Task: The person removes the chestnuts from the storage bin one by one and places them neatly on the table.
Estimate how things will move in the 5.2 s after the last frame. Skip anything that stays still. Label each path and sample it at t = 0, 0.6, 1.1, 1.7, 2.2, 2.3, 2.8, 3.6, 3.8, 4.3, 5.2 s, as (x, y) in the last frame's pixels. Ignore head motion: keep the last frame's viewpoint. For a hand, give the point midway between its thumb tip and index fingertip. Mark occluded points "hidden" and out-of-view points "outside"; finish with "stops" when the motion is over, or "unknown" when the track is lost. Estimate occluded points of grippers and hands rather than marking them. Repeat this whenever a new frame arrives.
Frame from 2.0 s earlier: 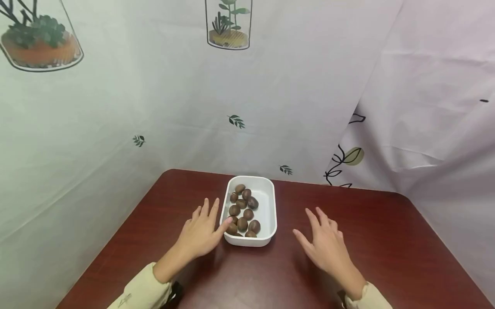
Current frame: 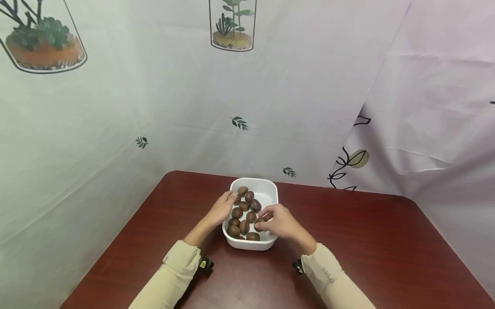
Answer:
brown chestnut: (259, 225) (292, 218) (291, 224) stops
brown chestnut: (253, 237) (253, 237) (253, 237) (253, 237) (253, 237) (253, 237) (252, 237) (252, 231) (265, 219) (303, 217) (309, 225)
right hand: (253, 226) (288, 219) (289, 224) (288, 215) (252, 220) (245, 227) (246, 240) (245, 233) (259, 221) (296, 215) (294, 207)

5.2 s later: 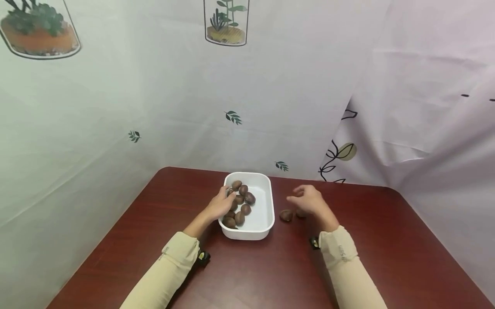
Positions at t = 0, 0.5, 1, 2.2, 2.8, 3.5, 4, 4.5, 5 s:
brown chestnut: (240, 219) (240, 219) (240, 214) (259, 205) (280, 206) (310, 212) (316, 218) stops
right hand: (287, 198) (237, 223) (232, 222) (253, 206) (276, 204) (307, 213) (312, 218) (315, 217) (293, 203)

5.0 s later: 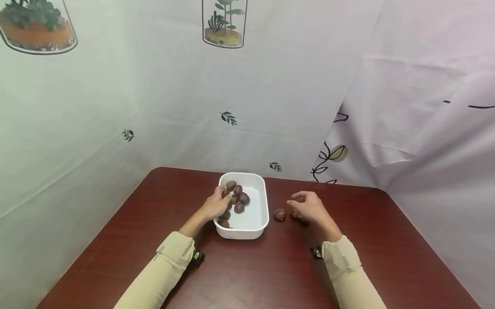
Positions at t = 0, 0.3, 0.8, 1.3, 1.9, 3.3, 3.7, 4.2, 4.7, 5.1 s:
brown chestnut: hidden hidden hidden hidden (226, 223) (301, 209) (318, 212) (320, 219) stops
right hand: (287, 203) (257, 205) (228, 216) (219, 224) (222, 228) (295, 209) (312, 211) (319, 219) (318, 220) (305, 210)

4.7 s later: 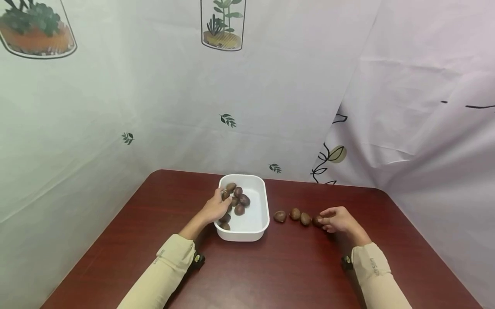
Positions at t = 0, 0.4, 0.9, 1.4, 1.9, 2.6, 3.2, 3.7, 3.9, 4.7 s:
brown chestnut: (225, 227) (225, 227) (225, 227) (225, 227) (223, 225) (224, 225) (249, 211) (282, 206) (294, 209) (330, 219)
right hand: (318, 221) (305, 211) (263, 204) (222, 221) (218, 229) (217, 230) (243, 213) (275, 207) (291, 208) (327, 219)

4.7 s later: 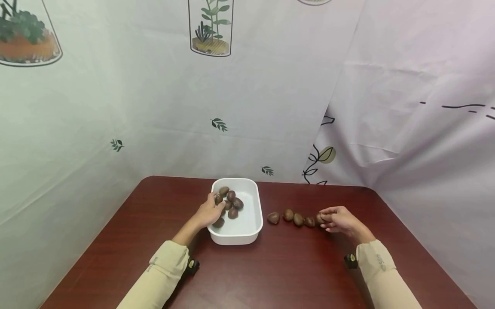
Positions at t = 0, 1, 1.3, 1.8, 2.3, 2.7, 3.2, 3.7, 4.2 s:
brown chestnut: (218, 222) (218, 222) (218, 222) (218, 222) (218, 222) (218, 222) (219, 224) (218, 226) (230, 218)
right hand: (319, 218) (319, 220) (324, 216) (281, 204) (231, 213) (218, 219) (212, 225) (210, 227) (224, 218)

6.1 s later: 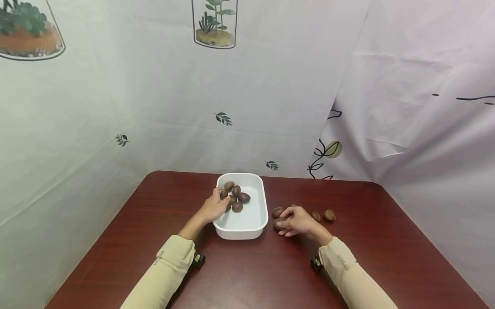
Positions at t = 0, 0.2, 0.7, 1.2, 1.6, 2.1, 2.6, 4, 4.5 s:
brown chestnut: (237, 207) (237, 207) (237, 207) (237, 207) (237, 207) (237, 208) (234, 211) (236, 209) (257, 204)
right hand: (276, 224) (277, 224) (284, 222) (259, 200) (238, 201) (232, 205) (229, 209) (231, 210) (253, 205)

